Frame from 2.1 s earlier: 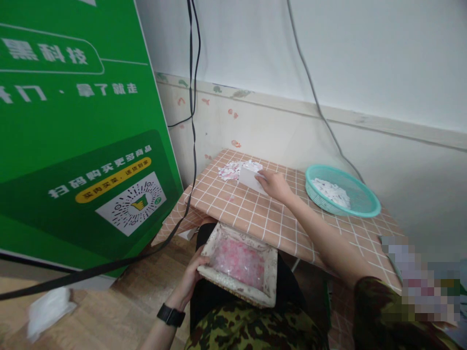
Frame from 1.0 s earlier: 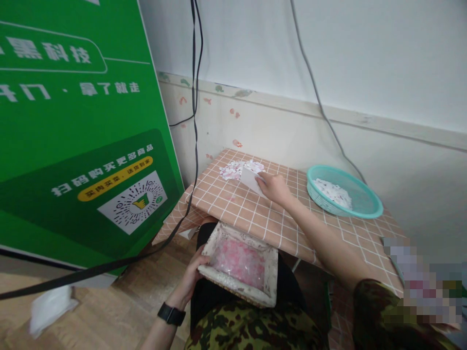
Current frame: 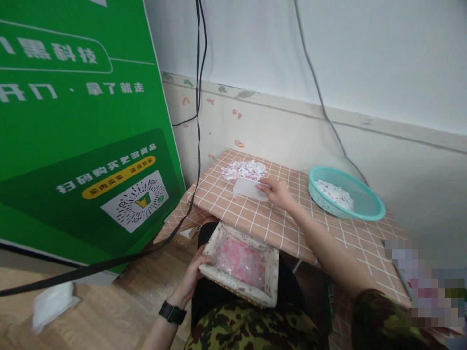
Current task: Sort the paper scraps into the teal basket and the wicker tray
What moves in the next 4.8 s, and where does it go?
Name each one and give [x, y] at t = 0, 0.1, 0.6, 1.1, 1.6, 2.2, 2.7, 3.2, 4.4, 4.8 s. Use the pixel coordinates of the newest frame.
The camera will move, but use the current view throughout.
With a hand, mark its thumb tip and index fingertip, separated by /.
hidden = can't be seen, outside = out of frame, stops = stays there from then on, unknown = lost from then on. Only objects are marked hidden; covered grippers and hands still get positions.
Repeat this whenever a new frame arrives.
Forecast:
white plastic scraper card: [250, 190] [251, 192] [249, 194] [245, 217] [250, 181] [238, 183] [234, 201] [274, 186] [272, 167] [267, 166]
wicker tray with pink lining: [240, 263] [240, 264] [230, 256] [227, 252] [222, 250] [220, 249] [220, 250] [239, 265] [255, 272] [254, 269]
left hand: [209, 257]/[212, 244] [208, 257]/[212, 245] [200, 254]/[204, 245] [195, 248]/[198, 244] [190, 248]/[193, 244] [188, 247]/[191, 244] [188, 246]/[191, 243] [206, 258]/[211, 256] [217, 271]/[226, 243] [218, 268]/[222, 245]
right hand: [260, 185]/[257, 184] [260, 186]/[257, 186] [259, 186]/[255, 187] [252, 204]/[249, 206] [258, 175]/[257, 175] [245, 176]/[243, 178] [241, 192]/[239, 194] [284, 179]/[281, 178] [280, 160]/[275, 161] [274, 162]/[269, 163]

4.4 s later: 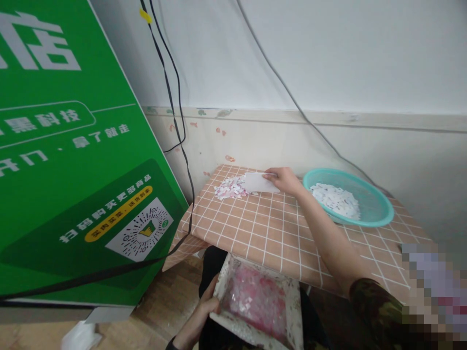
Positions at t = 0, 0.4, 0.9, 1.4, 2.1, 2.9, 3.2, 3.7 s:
white plastic scraper card: [260, 183] [255, 183] [254, 184] [258, 189] [266, 193] [256, 195] stops
wicker tray with pink lining: [258, 302] [256, 299] [258, 302] [257, 295] [260, 297] [247, 291] [245, 289] [244, 287]
left hand: [216, 307]/[225, 271] [216, 305]/[221, 274] [216, 307]/[221, 277] [216, 303]/[222, 269] [220, 302]/[225, 268] [211, 298]/[215, 268] [208, 294]/[212, 263] [208, 294]/[212, 266]
right hand: [266, 175]/[263, 175] [260, 178]/[257, 178] [261, 179]/[256, 178] [263, 182]/[259, 183] [276, 189]/[274, 188] [266, 191]/[260, 191] [270, 189]/[266, 187] [265, 187]/[260, 186]

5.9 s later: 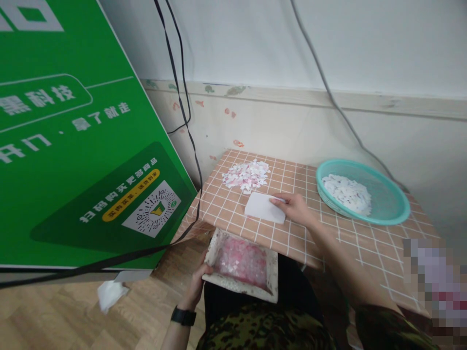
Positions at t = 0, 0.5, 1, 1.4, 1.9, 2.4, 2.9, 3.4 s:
white plastic scraper card: [265, 208] [274, 197] [274, 190] [270, 191] [261, 184] [271, 183] [272, 190] [258, 195]
left hand: [210, 268]/[216, 251] [211, 267]/[218, 253] [219, 271]/[221, 249] [220, 272]/[221, 248] [219, 272]/[221, 247] [220, 271]/[221, 247] [220, 271]/[221, 247] [215, 269]/[220, 249]
right hand: [274, 199]/[271, 198] [286, 192]/[282, 190] [283, 183]/[281, 182] [279, 183]/[276, 182] [268, 179]/[265, 177] [279, 177]/[273, 176] [281, 185]/[278, 183] [266, 186]/[262, 186]

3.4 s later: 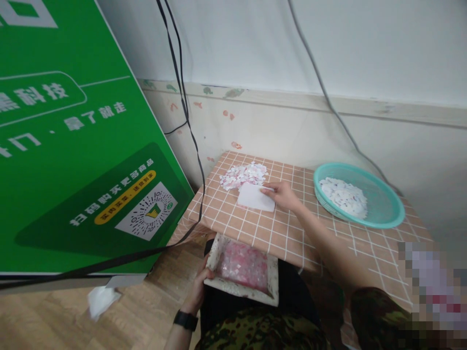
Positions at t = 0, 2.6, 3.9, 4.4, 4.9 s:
white plastic scraper card: [256, 197] [274, 192] [269, 199] [256, 230] [261, 189]
right hand: [264, 189]/[260, 189] [280, 185]/[277, 184] [280, 193]/[277, 190] [266, 224]/[261, 225] [270, 185]/[267, 183]

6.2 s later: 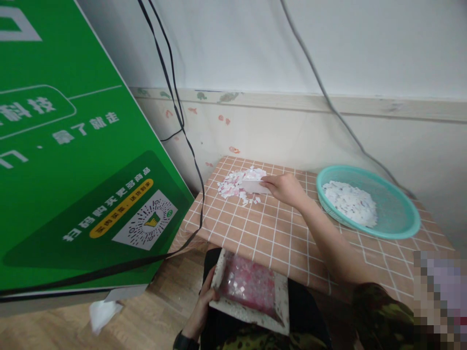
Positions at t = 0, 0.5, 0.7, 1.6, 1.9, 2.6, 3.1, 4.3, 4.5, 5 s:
white plastic scraper card: [255, 187] [253, 190] [253, 194] [264, 192] [263, 191] [267, 191] [273, 188] [264, 194] [267, 191] [276, 195]
right hand: [264, 183]/[262, 185] [261, 186]/[257, 188] [262, 187]/[257, 189] [271, 185]/[266, 185] [270, 184]/[267, 185] [273, 184]/[268, 184] [278, 181]/[274, 182] [270, 188]/[265, 187] [274, 185]/[268, 185] [284, 193]/[279, 189]

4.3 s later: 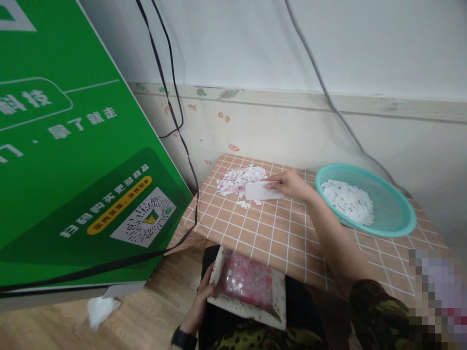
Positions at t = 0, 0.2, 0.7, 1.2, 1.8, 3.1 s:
white plastic scraper card: [263, 192] [266, 188] [275, 193] [276, 197] [265, 210] [255, 214]
small clump of white paper scraps: [247, 203] [247, 203] [247, 203] [247, 203] [245, 210] [246, 220]
right hand: [269, 186]/[264, 185] [273, 183]/[267, 183] [283, 191]/[278, 187] [285, 197]/[281, 193] [280, 212]/[274, 207] [268, 217]/[259, 213]

